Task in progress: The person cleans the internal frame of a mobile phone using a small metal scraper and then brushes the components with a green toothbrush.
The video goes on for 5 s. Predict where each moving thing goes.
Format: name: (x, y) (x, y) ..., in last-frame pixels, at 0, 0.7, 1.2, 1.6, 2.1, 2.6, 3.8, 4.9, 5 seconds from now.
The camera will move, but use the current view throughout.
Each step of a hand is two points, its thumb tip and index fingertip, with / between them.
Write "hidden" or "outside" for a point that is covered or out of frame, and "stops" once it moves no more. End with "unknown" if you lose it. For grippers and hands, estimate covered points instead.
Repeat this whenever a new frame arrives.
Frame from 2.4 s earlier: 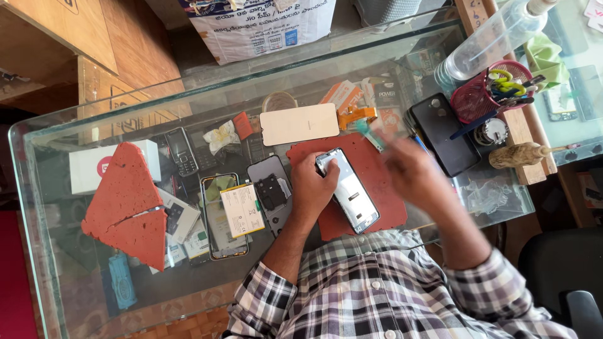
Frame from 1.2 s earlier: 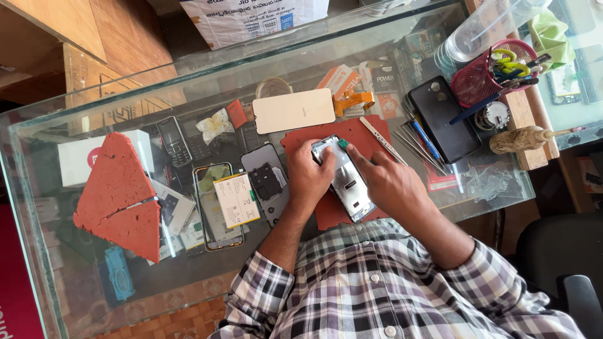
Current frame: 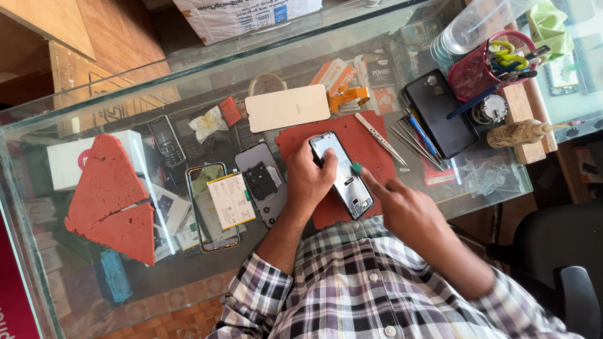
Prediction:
green toothbrush: (358, 169) (359, 170) (370, 191) (344, 143) (367, 181) (338, 136) (345, 134) (361, 130) (343, 136)
right hand: (390, 203)/(364, 168) (391, 202)/(365, 169) (407, 221)/(375, 186) (372, 179)/(351, 148) (399, 212)/(372, 180) (362, 166)/(346, 135) (365, 167)/(348, 134) (391, 165)/(377, 132) (368, 166)/(352, 136)

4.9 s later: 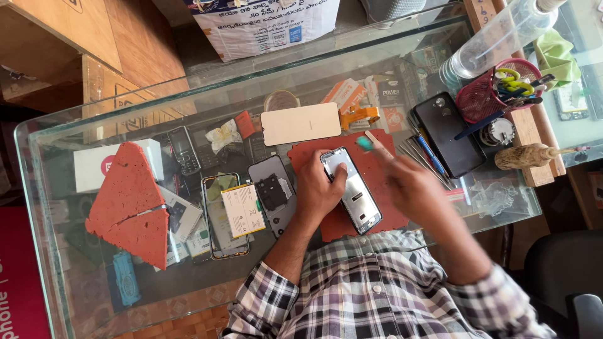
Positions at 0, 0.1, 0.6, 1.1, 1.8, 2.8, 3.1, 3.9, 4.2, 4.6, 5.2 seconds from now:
green toothbrush: (365, 143) (348, 149) (357, 164) (345, 150) (355, 163) (369, 187) (369, 189) (385, 215) (376, 202) (386, 218) (341, 151)
right hand: (394, 178)/(380, 146) (371, 178)/(356, 149) (382, 192)/(366, 164) (378, 184)/(355, 150) (385, 197)/(365, 162) (405, 224)/(379, 186) (407, 227)/(378, 189) (427, 252)/(395, 210) (415, 238)/(390, 200) (419, 241)/(392, 205) (365, 180)/(350, 151)

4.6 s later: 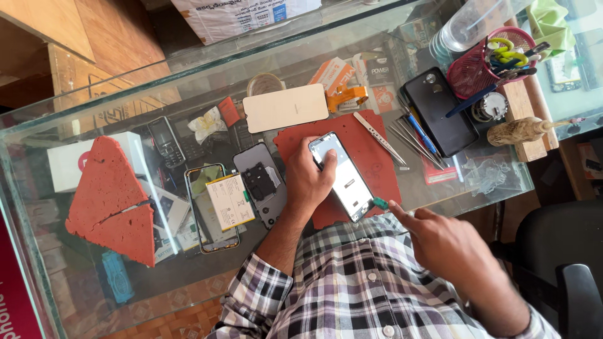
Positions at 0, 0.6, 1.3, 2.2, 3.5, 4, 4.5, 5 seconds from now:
silver phone frame: (343, 177) (346, 180) (346, 179) (346, 178) (344, 177) (344, 178) (326, 164) (332, 179)
green toothbrush: (382, 203) (333, 137) (336, 134) (345, 142) (362, 173) (368, 183) (383, 163) (353, 152)
left hand: (333, 151)/(323, 141) (337, 151)/(326, 141) (336, 150)/(326, 142) (335, 150)/(325, 141) (334, 151)/(324, 141) (334, 150)/(325, 140) (318, 154)/(296, 142) (346, 187)/(305, 151)
right hand: (416, 225)/(388, 190) (360, 166)/(344, 136) (361, 165)/(347, 135) (370, 173)/(354, 143) (395, 212)/(372, 171) (404, 222)/(378, 181) (400, 199)/(389, 164) (373, 187)/(358, 153)

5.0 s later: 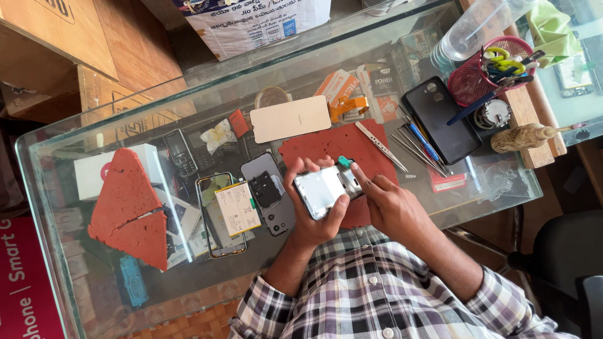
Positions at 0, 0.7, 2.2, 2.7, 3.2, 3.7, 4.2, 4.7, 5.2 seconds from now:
green toothbrush: (345, 163) (360, 168) (396, 154) stops
crusty brown nozzle bottle: (521, 138) (521, 138) (518, 152) (408, 190) (411, 191) (415, 193) (420, 199) stops
left hand: (342, 197)/(301, 162) (349, 203)/(315, 175) (359, 220)/(310, 158) (362, 215)/(313, 160) stops
right hand: (371, 197)/(355, 164) (390, 202)/(367, 168) (498, 159)/(536, 147) (400, 197)/(408, 173) (402, 198)/(410, 175) (405, 199)/(413, 176) (411, 205)/(419, 182) stops

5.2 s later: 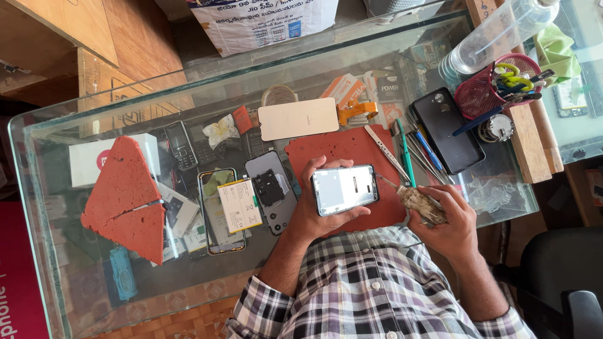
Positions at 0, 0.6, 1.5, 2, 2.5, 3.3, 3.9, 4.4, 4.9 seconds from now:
crusty brown nozzle bottle: (421, 204) (428, 222) (528, 167) (527, 159) stops
metal tweezers: (386, 152) (386, 152) (386, 152) (386, 152) (382, 144) (391, 187) (393, 184) (389, 182) (410, 184)
left hand: (367, 215)/(323, 158) (365, 213)/(323, 157) (368, 208)/(306, 158) (374, 212)/(344, 162) (371, 209)/(340, 162) (369, 205)/(333, 165) stops
right hand: (413, 211)/(422, 188) (420, 229)/(426, 205) (519, 175)/(561, 165) (510, 166)/(536, 166) (391, 158)/(397, 152) (372, 176)/(375, 164) (375, 174)/(376, 161) (379, 165)/(378, 151) (399, 174)/(386, 160)

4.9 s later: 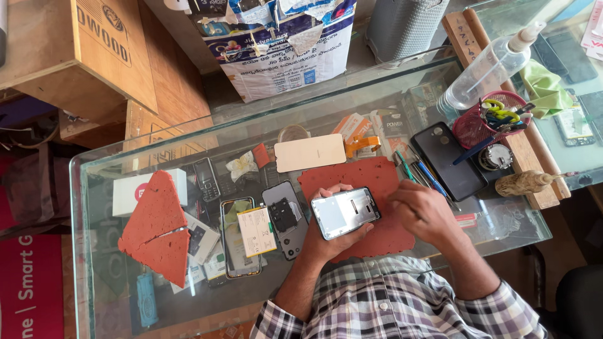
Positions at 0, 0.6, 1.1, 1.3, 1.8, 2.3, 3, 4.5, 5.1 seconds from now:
metal tweezers: (413, 211) (401, 206) (399, 213) (398, 213) (396, 212) (399, 211) (397, 211) (410, 230) (407, 232)
right hand: (400, 201)/(387, 188) (381, 196)/(384, 191) (379, 201)/(380, 197) (378, 201)/(379, 197) (376, 200)/(380, 198) (377, 200)/(380, 196) (376, 199)/(381, 197) (388, 216)/(392, 215) (387, 220)/(389, 214)

